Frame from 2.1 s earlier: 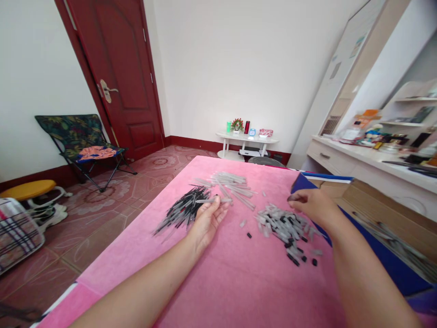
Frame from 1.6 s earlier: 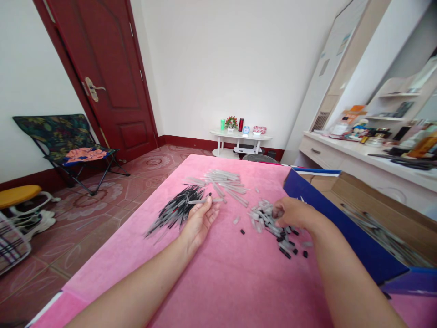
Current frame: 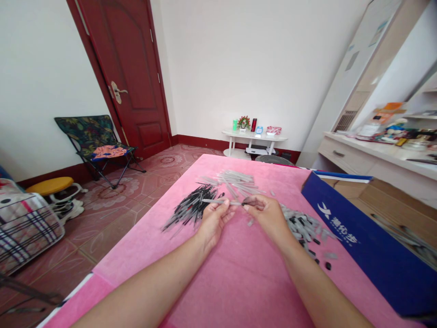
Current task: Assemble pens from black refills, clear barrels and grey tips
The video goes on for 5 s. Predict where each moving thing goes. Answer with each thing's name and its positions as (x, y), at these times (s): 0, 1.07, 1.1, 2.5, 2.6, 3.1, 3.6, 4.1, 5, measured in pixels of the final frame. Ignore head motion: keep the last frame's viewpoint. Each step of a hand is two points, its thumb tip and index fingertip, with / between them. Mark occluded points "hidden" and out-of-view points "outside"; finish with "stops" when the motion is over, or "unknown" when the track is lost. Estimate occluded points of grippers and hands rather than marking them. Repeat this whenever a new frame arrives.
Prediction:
clear pen barrel: (221, 202) (221, 202) (221, 202) (222, 202) (220, 200) (235, 205) (240, 208) (237, 206) (229, 204)
left hand: (229, 202)/(228, 200) (231, 203)/(229, 201) (230, 203)/(229, 201) (229, 203)/(228, 200) (227, 201)/(228, 198) (235, 204)/(231, 218) (239, 207)/(239, 216) (236, 206)/(234, 216) (228, 202)/(229, 215)
right hand: (246, 207)/(244, 204) (243, 203)/(244, 210) (243, 203)/(244, 211) (245, 202)/(247, 216) (248, 206)/(248, 215) (259, 208)/(255, 207) (266, 200)/(262, 198) (263, 202)/(264, 201) (256, 210)/(251, 203)

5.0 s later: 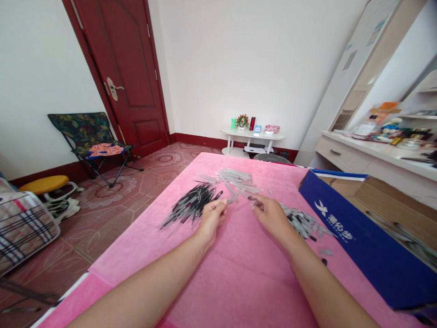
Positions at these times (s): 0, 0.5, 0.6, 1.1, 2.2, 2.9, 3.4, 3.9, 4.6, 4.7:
clear pen barrel: (227, 202) (239, 205) (239, 205) (241, 207) (238, 204) (240, 209) hidden hidden hidden hidden
translucent grey pen cap: (253, 206) (261, 195) (260, 194) (255, 201) (252, 195) (254, 203) hidden hidden hidden hidden
clear pen barrel: hidden hidden hidden hidden hidden hidden hidden hidden (221, 187) (212, 190)
left hand: (227, 200)/(227, 213) (234, 204)/(230, 218) (234, 204)/(230, 218) (239, 209)/(241, 210) (236, 207)/(239, 207) (237, 209)/(240, 211) (243, 212)/(246, 217) (241, 211)/(242, 219) (224, 195)/(228, 196) (217, 187)/(223, 191)
right hand: (254, 207)/(250, 201) (263, 194)/(263, 193) (261, 194)/(262, 193) (256, 200)/(256, 200) (274, 182)/(258, 190) (254, 199)/(256, 206) unknown

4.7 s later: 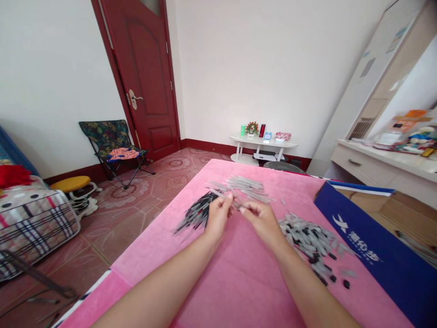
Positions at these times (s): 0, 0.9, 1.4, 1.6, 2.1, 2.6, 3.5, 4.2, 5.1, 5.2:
clear pen barrel: (226, 199) (208, 189) (222, 195) (222, 196) (228, 195) (234, 205) (233, 209) (237, 211) (235, 209) (234, 209)
black pen end plug: hidden hidden hidden hidden hidden hidden hidden (312, 259) (261, 205) (261, 208)
left hand: (231, 195)/(236, 200) (214, 187)/(216, 187) (222, 192)/(222, 192) (222, 194)/(222, 193) (226, 194)/(226, 194) (234, 203)/(235, 202) (236, 209)/(236, 206) stops
right hand: (243, 208)/(239, 211) (238, 217)/(232, 214) (285, 189)/(286, 186) (286, 190)/(287, 187) (259, 199)/(254, 201) (263, 220)/(255, 217) (292, 219)/(290, 218) (324, 262)/(314, 261) (264, 209)/(262, 205) (264, 211)/(263, 207)

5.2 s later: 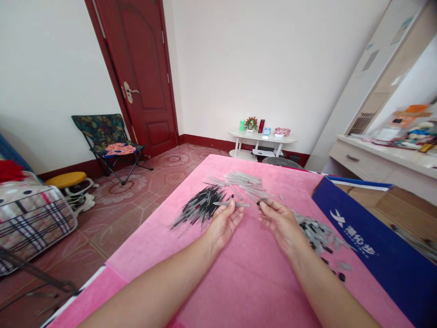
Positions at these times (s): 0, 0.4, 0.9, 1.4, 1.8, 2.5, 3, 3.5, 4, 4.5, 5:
clear pen barrel: (232, 204) (231, 205) (233, 206) (234, 207) (234, 207) (235, 207) (234, 208) (233, 207) (239, 212) (244, 212) (249, 214)
black pen end plug: (259, 203) (255, 208) (256, 208) (256, 210) (255, 212) (257, 214) (255, 212) (253, 218) hidden hidden hidden
translucent grey pen cap: hidden hidden hidden hidden hidden hidden hidden hidden hidden (276, 221) (277, 208)
left hand: (235, 204)/(235, 203) (234, 204)/(234, 203) (238, 207)/(238, 204) (240, 208)/(239, 206) (240, 209)/(239, 206) (240, 209)/(239, 206) (239, 209)/(238, 206) (241, 208)/(238, 206) (242, 207)/(248, 206) (250, 215)/(250, 208) unknown
right hand: (262, 206)/(261, 202) (257, 210)/(258, 206) (258, 211)/(259, 207) (259, 208)/(258, 214) (259, 210)/(259, 217) (259, 210)/(258, 223) (259, 210)/(257, 219) (254, 212)/(256, 225) (277, 220)/(275, 217) (280, 221)/(277, 218) (277, 207)/(274, 205)

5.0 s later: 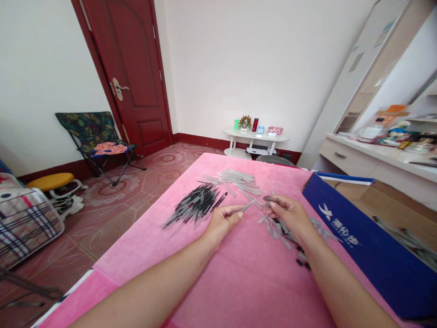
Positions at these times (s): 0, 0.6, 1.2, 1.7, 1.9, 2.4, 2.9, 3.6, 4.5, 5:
clear pen barrel: (241, 210) (247, 213) (246, 215) (245, 217) (245, 216) (357, 175) hidden hidden hidden hidden
translucent grey pen cap: (268, 203) (264, 206) (258, 210) (256, 213) (256, 211) (395, 182) hidden hidden hidden hidden
clear pen barrel: hidden hidden hidden hidden hidden hidden (251, 199) (248, 192) (200, 183) (198, 181)
black pen refill: hidden hidden hidden hidden hidden hidden hidden hidden (221, 199) (215, 219)
right hand: (268, 203)/(265, 201) (267, 201)/(264, 204) (261, 205)/(261, 208) (257, 209)/(259, 213) (257, 208)/(258, 210) (375, 176)/(382, 174) (331, 206)/(341, 205) (259, 203)/(260, 204) (216, 214)/(209, 215) (221, 216)/(215, 213)

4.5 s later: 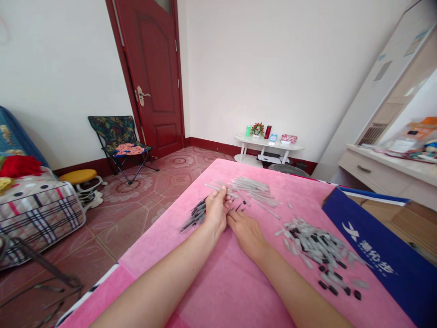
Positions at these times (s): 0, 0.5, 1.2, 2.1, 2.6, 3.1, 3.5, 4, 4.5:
clear pen barrel: (220, 190) (217, 188) (231, 197) (240, 209) (235, 206) (237, 206) (241, 208) (243, 209) (245, 212)
black pen refill: (238, 208) (234, 227) (265, 198) hidden hidden hidden hidden hidden hidden
black pen end plug: hidden hidden hidden hidden (294, 229) (291, 223) (271, 214) (267, 215) (266, 217)
left hand: (226, 186)/(227, 189) (221, 185)/(222, 186) (233, 194)/(234, 194) (243, 207)/(244, 208) (239, 203)/(240, 203) (240, 205)/(241, 205) (244, 208)/(245, 208) (247, 209)/(246, 208) (249, 211)/(249, 210)
right hand: (233, 223)/(226, 222) (240, 225)/(233, 222) (286, 201)/(286, 198) (287, 235)/(279, 229) (302, 232)/(298, 231) (293, 225)/(293, 227) (271, 217)/(270, 213) (269, 218)/(266, 214) (267, 220)/(266, 216)

